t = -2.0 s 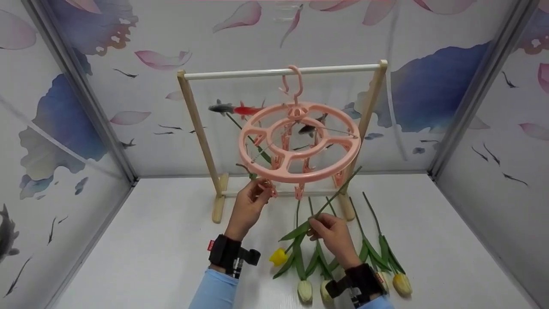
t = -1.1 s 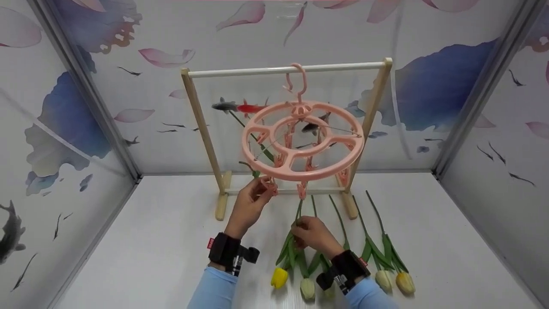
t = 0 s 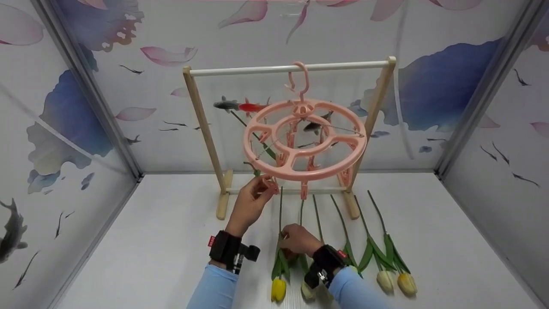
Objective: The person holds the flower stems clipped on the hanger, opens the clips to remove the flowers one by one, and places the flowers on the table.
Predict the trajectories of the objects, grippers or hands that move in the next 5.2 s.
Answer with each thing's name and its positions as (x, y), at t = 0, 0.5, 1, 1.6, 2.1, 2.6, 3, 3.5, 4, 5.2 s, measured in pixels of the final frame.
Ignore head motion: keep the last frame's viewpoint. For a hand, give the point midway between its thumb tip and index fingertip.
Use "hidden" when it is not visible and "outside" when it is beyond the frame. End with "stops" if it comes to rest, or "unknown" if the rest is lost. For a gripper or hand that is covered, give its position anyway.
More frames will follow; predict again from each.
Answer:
left hand: (279, 183) (279, 183) (280, 183) (280, 183) (279, 184) (276, 185) (271, 183) (257, 176) (250, 171) (252, 155)
right hand: (284, 242) (284, 244) (284, 246) (286, 242) (286, 235) (287, 218) (287, 210) (290, 203) (291, 203) (296, 192)

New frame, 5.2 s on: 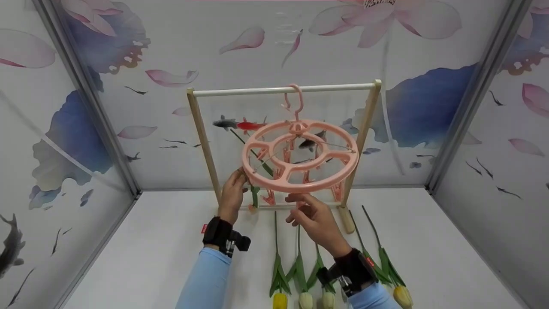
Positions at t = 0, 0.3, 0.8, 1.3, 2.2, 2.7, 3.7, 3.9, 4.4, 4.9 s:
pale pink tulip: (254, 190) (254, 190) (254, 190) (254, 190) (254, 190) (254, 190) (286, 212) stops
left hand: (250, 171) (252, 169) (256, 171) (258, 176) (262, 188) (268, 192) (277, 195) stops
right hand: (293, 205) (296, 202) (304, 204) (304, 214) (294, 223) (285, 220) stops

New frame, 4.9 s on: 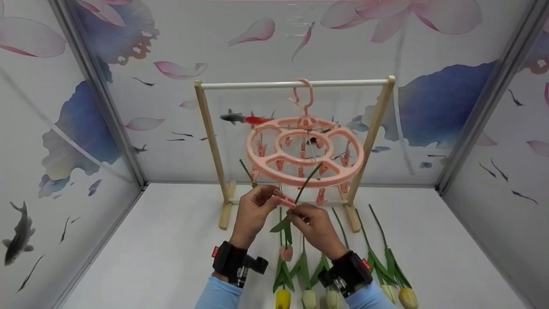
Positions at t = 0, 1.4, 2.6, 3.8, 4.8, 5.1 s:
pale pink tulip: (292, 211) (292, 213) (289, 214) (295, 216) (316, 218) (319, 220)
left hand: (284, 194) (283, 196) (279, 199) (278, 197) (271, 189) (269, 186)
right hand: (291, 216) (291, 216) (290, 217) (294, 216) (317, 215) (320, 218)

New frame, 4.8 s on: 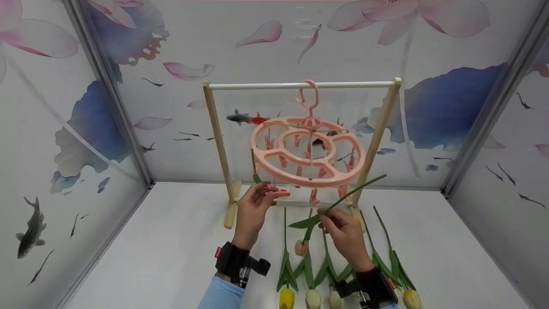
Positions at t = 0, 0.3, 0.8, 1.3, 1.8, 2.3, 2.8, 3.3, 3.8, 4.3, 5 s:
pale pink tulip: (323, 214) (325, 216) (327, 217) (329, 219) (322, 223) (310, 229) (291, 237) (281, 236) (268, 242) (263, 248) (262, 251)
right hand: (322, 215) (324, 218) (329, 217) (330, 218) (323, 224) (309, 232) (292, 236) (281, 239) (271, 243) (267, 250) (268, 252)

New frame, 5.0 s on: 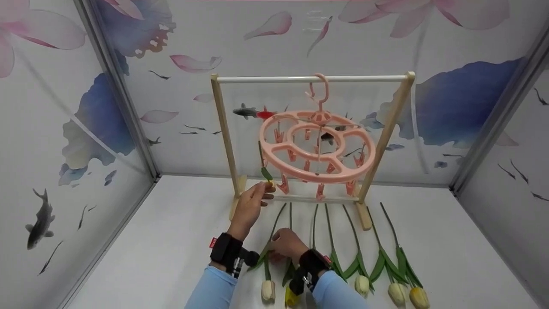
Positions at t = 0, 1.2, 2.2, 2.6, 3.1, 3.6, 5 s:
left hand: (273, 186) (266, 207) (266, 182) (267, 177) (265, 171) (262, 164) (267, 156)
right hand: (274, 246) (300, 240) (320, 229) (317, 224) (308, 220) (301, 216) (277, 201)

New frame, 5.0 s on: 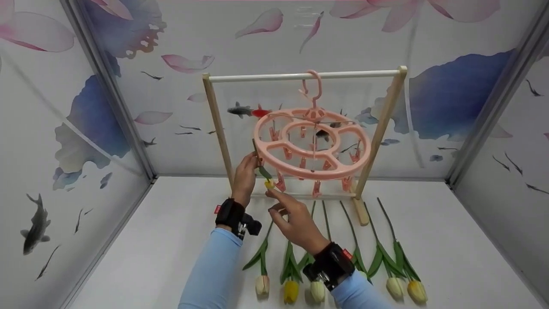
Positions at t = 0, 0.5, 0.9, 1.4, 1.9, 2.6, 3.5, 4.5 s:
yellow tulip with short leaf: (261, 167) (261, 167) (266, 175) (272, 180) (275, 187) (282, 193) (291, 196) (296, 197)
left hand: (262, 154) (264, 156) (267, 158) (273, 159) (280, 164) (285, 170) (286, 179) (286, 180)
right hand: (272, 199) (275, 200) (276, 201) (280, 199) (286, 196) (288, 196) (290, 201) (295, 204)

